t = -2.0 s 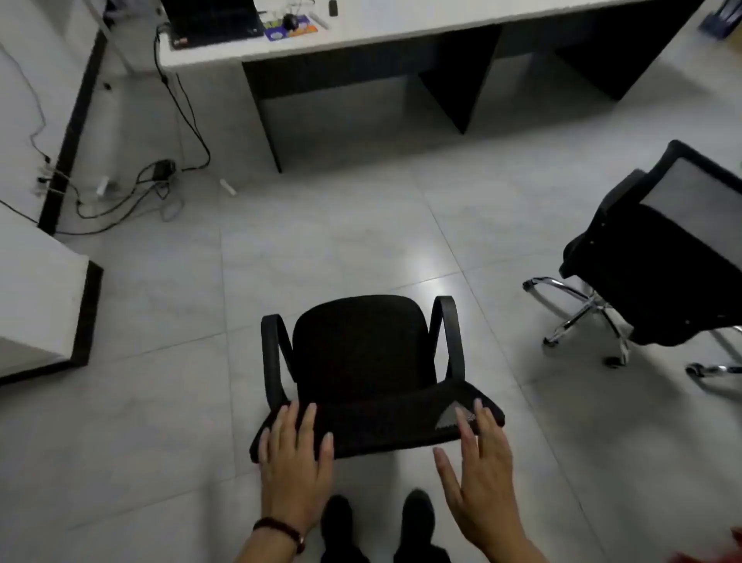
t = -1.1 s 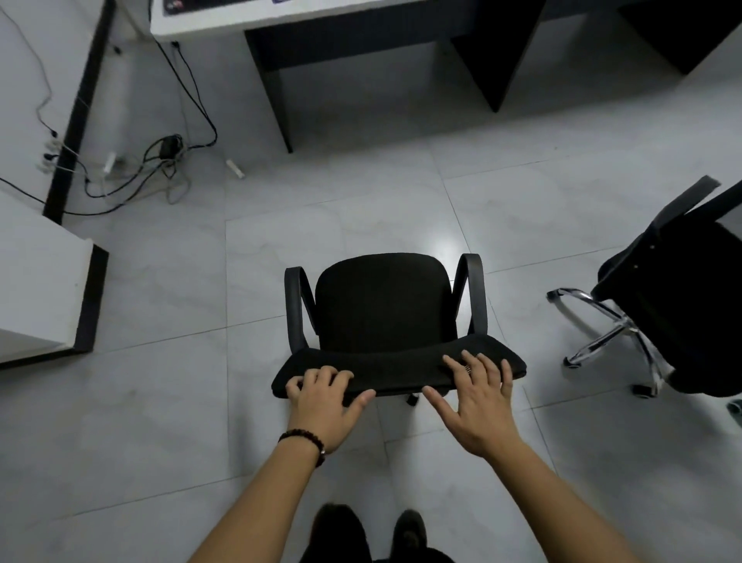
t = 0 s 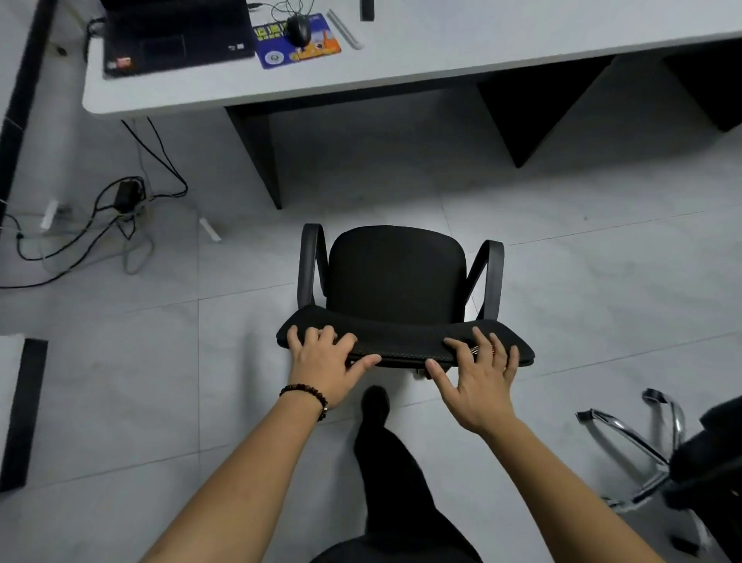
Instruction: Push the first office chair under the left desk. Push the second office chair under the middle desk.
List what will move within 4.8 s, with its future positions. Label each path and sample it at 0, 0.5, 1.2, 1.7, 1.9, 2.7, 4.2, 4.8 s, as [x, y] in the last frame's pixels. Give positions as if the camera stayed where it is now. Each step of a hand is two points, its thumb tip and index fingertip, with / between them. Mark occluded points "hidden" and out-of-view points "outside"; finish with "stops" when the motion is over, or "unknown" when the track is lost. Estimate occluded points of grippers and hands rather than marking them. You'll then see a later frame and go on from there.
black mesh-back office chair: [398, 296] [371, 200] [362, 156] [352, 150] [352, 152] [345, 163] [359, 195] [359, 195]
left hand: [373, 351]/[352, 344] [358, 220]/[341, 229] [344, 155]/[325, 176] [343, 139]/[323, 160] [339, 139]/[319, 160] [328, 149]/[311, 164] [597, 275]/[601, 264] outside
right hand: [434, 360]/[446, 340] [412, 213]/[422, 210] [390, 151]/[402, 154] [389, 133]/[398, 139] [385, 132]/[394, 141] [379, 144]/[388, 150] [704, 513]/[734, 512] outside

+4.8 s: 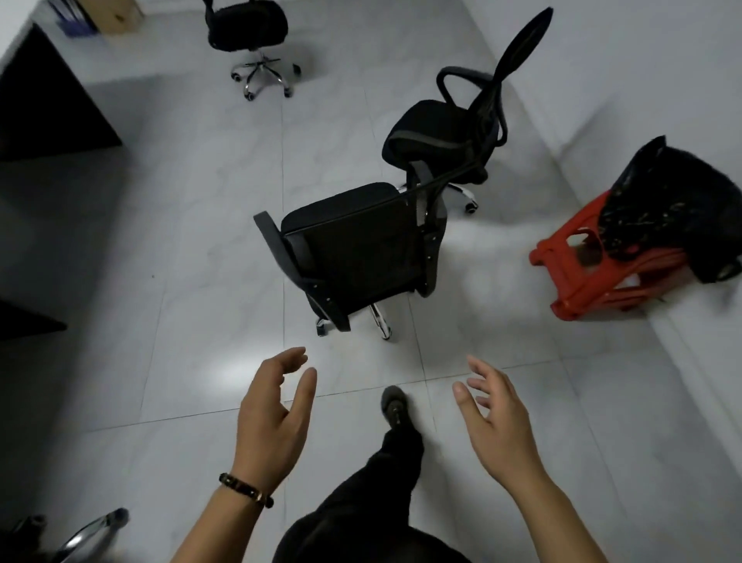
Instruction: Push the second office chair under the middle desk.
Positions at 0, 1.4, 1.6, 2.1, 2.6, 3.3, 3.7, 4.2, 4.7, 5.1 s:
black mesh-back office chair: [357, 250] [372, 236] [368, 247] [321, 277] [239, 333] [82, 347] [14, 338] outside outside outside
left hand: [310, 371]/[306, 351] [425, 197]/[442, 213] [428, 211]/[447, 225] [349, 229]/[364, 257] [230, 305]/[252, 326] outside/[31, 348] outside outside outside outside
right hand: [460, 385]/[468, 357] [446, 132]/[439, 143] [439, 137]/[431, 152] [350, 142]/[353, 161] [257, 215]/[257, 223] [34, 240]/[64, 241] outside outside outside outside

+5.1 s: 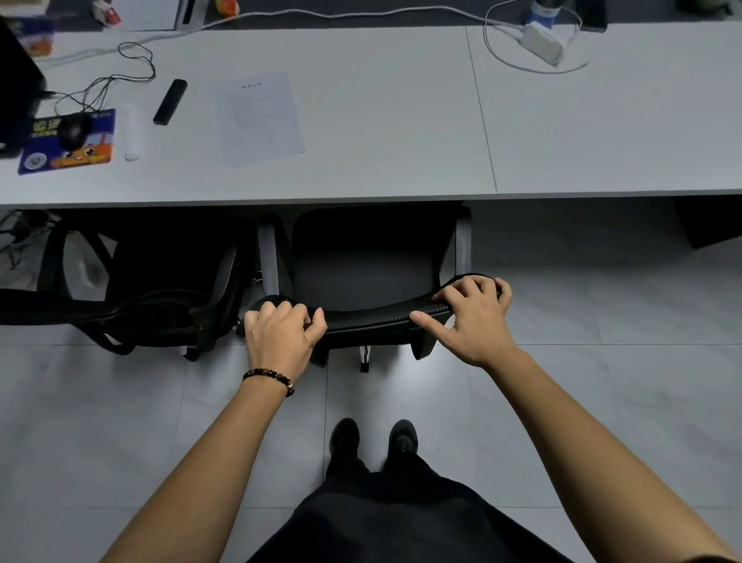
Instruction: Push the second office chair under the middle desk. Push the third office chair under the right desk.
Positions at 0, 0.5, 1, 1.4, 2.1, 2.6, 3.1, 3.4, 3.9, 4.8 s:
left hand: [315, 311]/[298, 338] [292, 297]/[287, 321] [282, 325]/[283, 314] [318, 426]/[323, 409] outside unknown
right hand: [418, 309]/[438, 305] [405, 307]/[432, 308] [436, 317]/[451, 291] [465, 486]/[481, 462] outside unknown

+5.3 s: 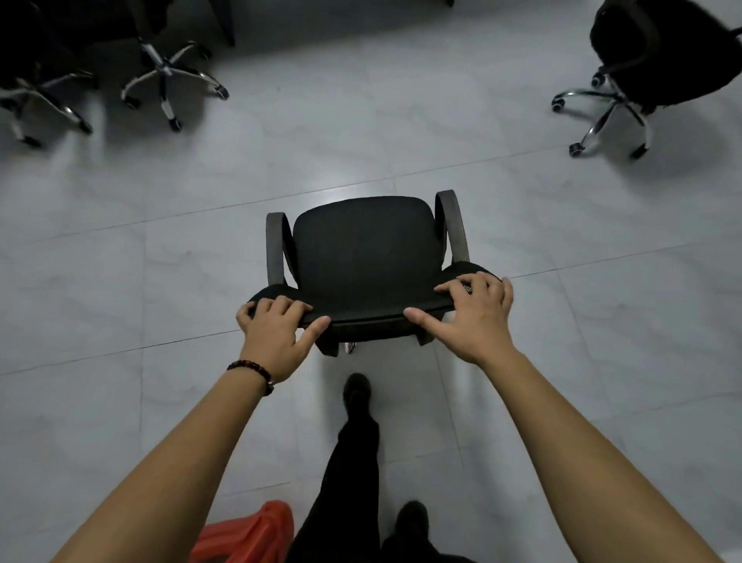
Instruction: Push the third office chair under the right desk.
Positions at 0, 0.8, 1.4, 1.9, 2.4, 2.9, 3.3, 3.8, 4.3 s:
black mesh-back office chair: [369, 267] [333, 100] outside outside outside outside outside outside outside
left hand: [321, 316]/[309, 315] [293, 65]/[284, 88] outside outside outside outside outside outside outside
right hand: [414, 307]/[439, 292] [360, 44]/[384, 59] outside outside outside outside outside outside outside

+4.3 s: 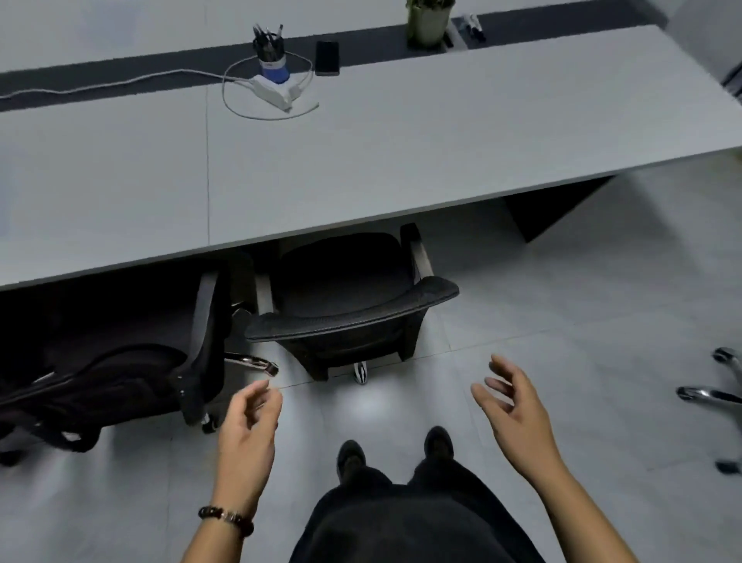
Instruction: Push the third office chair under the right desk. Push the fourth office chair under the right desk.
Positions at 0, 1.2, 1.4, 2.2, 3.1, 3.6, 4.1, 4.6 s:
black mesh-back office chair: [715, 395] [715, 395] [715, 395] [715, 395] outside outside outside outside
left hand: [281, 394]/[276, 379] outside outside outside outside outside outside outside
right hand: [476, 387]/[490, 356] outside outside outside outside outside outside outside

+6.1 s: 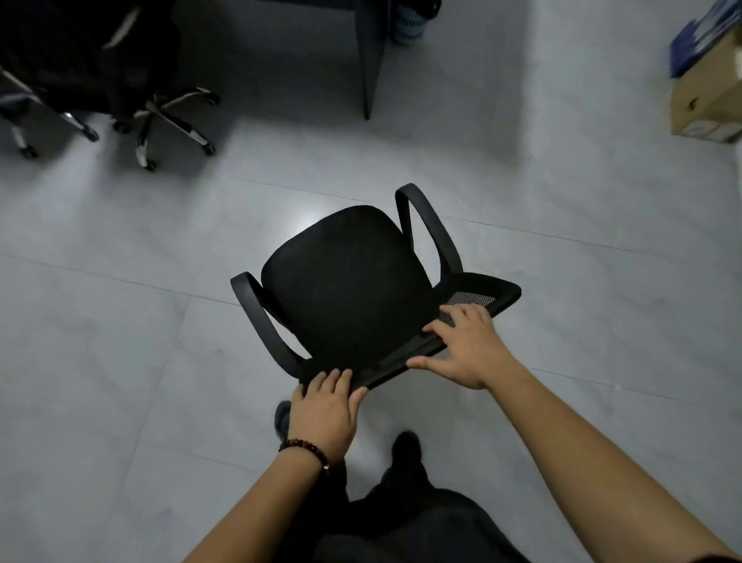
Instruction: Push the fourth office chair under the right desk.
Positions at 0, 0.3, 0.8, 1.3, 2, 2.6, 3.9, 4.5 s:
black mesh-back office chair: [357, 296] [276, 243] [166, 126] [193, 29] outside outside outside outside
left hand: [364, 386]/[350, 365] [283, 311]/[277, 305] [146, 181]/[146, 189] [155, 75]/[159, 91] outside/[154, 13] outside outside outside
right hand: [411, 357]/[425, 325] [325, 280]/[351, 264] [201, 164]/[236, 167] [209, 70]/[238, 82] outside/[227, 17] outside/[202, 3] outside/[219, 7] [162, 39]/[190, 46]

